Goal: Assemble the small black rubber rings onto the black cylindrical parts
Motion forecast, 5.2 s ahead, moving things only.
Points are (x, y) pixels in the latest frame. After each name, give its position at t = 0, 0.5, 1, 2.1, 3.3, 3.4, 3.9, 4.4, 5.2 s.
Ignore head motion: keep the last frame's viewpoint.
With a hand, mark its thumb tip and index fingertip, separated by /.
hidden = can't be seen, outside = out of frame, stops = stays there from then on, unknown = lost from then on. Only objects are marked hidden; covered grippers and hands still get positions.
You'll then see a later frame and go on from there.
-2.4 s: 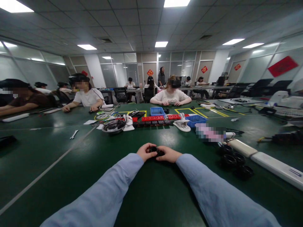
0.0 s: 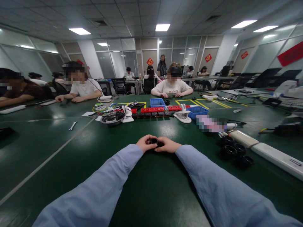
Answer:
small black ring: (153, 141) (153, 141) (154, 140) (151, 139) (144, 137) (143, 137) (143, 136) (148, 136) (161, 133)
left hand: (158, 147)/(156, 139) (158, 146)/(156, 139) (159, 146)/(156, 139) (154, 140)/(153, 136) (149, 141)/(146, 134) (148, 141)/(146, 133) (147, 140)/(146, 130) (151, 140)/(151, 130) (150, 137)/(150, 130)
right hand: (155, 151)/(153, 145) (154, 150)/(153, 145) (155, 152)/(151, 142) (153, 150)/(152, 144) (155, 147)/(155, 139) (154, 146)/(156, 139) (153, 148)/(154, 143) (153, 135)/(152, 134) (163, 133)/(162, 133)

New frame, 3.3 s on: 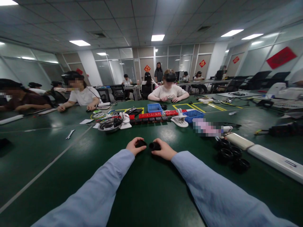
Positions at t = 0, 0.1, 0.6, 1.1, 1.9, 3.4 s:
black cylindrical part: (155, 146) (155, 145) (153, 149) (152, 150) (152, 150) (148, 149)
small black ring: (141, 144) (141, 143) (140, 142) (146, 142) (159, 139) (166, 148)
left hand: (146, 147)/(144, 140) (146, 147)/(143, 139) (144, 146)/(143, 136) (149, 146)/(148, 136) (147, 143)/(148, 136) (153, 154)/(150, 146)
right hand: (152, 153)/(153, 145) (151, 152)/(153, 145) (150, 154)/(152, 149) (150, 141)/(149, 140) (161, 139)/(159, 138) (162, 153)/(163, 146)

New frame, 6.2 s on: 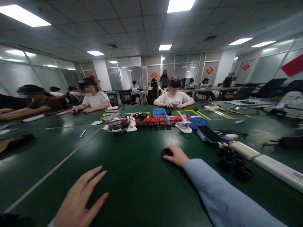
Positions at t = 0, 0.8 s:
left hand: (102, 196)/(103, 175) (165, 157)/(162, 148)

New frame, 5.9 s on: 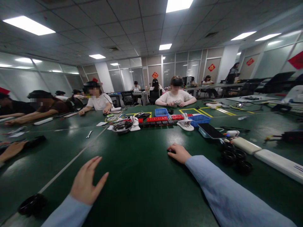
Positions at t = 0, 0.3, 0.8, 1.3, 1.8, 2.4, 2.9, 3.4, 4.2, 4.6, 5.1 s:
black cylindrical part with ring: hidden hidden hidden hidden hidden (223, 147) (179, 151) (159, 156) (159, 151) stops
left hand: (103, 174)/(98, 158) (149, 163)/(145, 152) unknown
right hand: (169, 153)/(168, 150) (171, 150)/(169, 145) (223, 132)/(226, 129) (217, 124)/(216, 126) (225, 144)/(228, 145) (218, 146)/(220, 143) (178, 154)/(181, 149) (160, 166)/(158, 155) (160, 156)/(163, 152) (162, 160)/(158, 152) (161, 160)/(159, 154)

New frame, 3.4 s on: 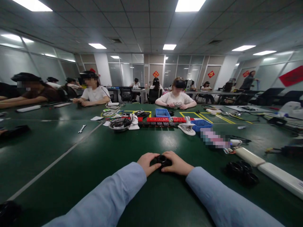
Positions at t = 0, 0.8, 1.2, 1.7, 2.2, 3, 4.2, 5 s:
left hand: (160, 165)/(161, 156) (165, 159)/(161, 151) (164, 162)/(163, 151) stops
right hand: (163, 173)/(160, 160) (161, 161)/(165, 157) (164, 166)/(160, 157) (164, 166)/(161, 159) (162, 164)/(165, 159) (163, 165)/(160, 156) (163, 166)/(159, 157) (164, 167)/(161, 159)

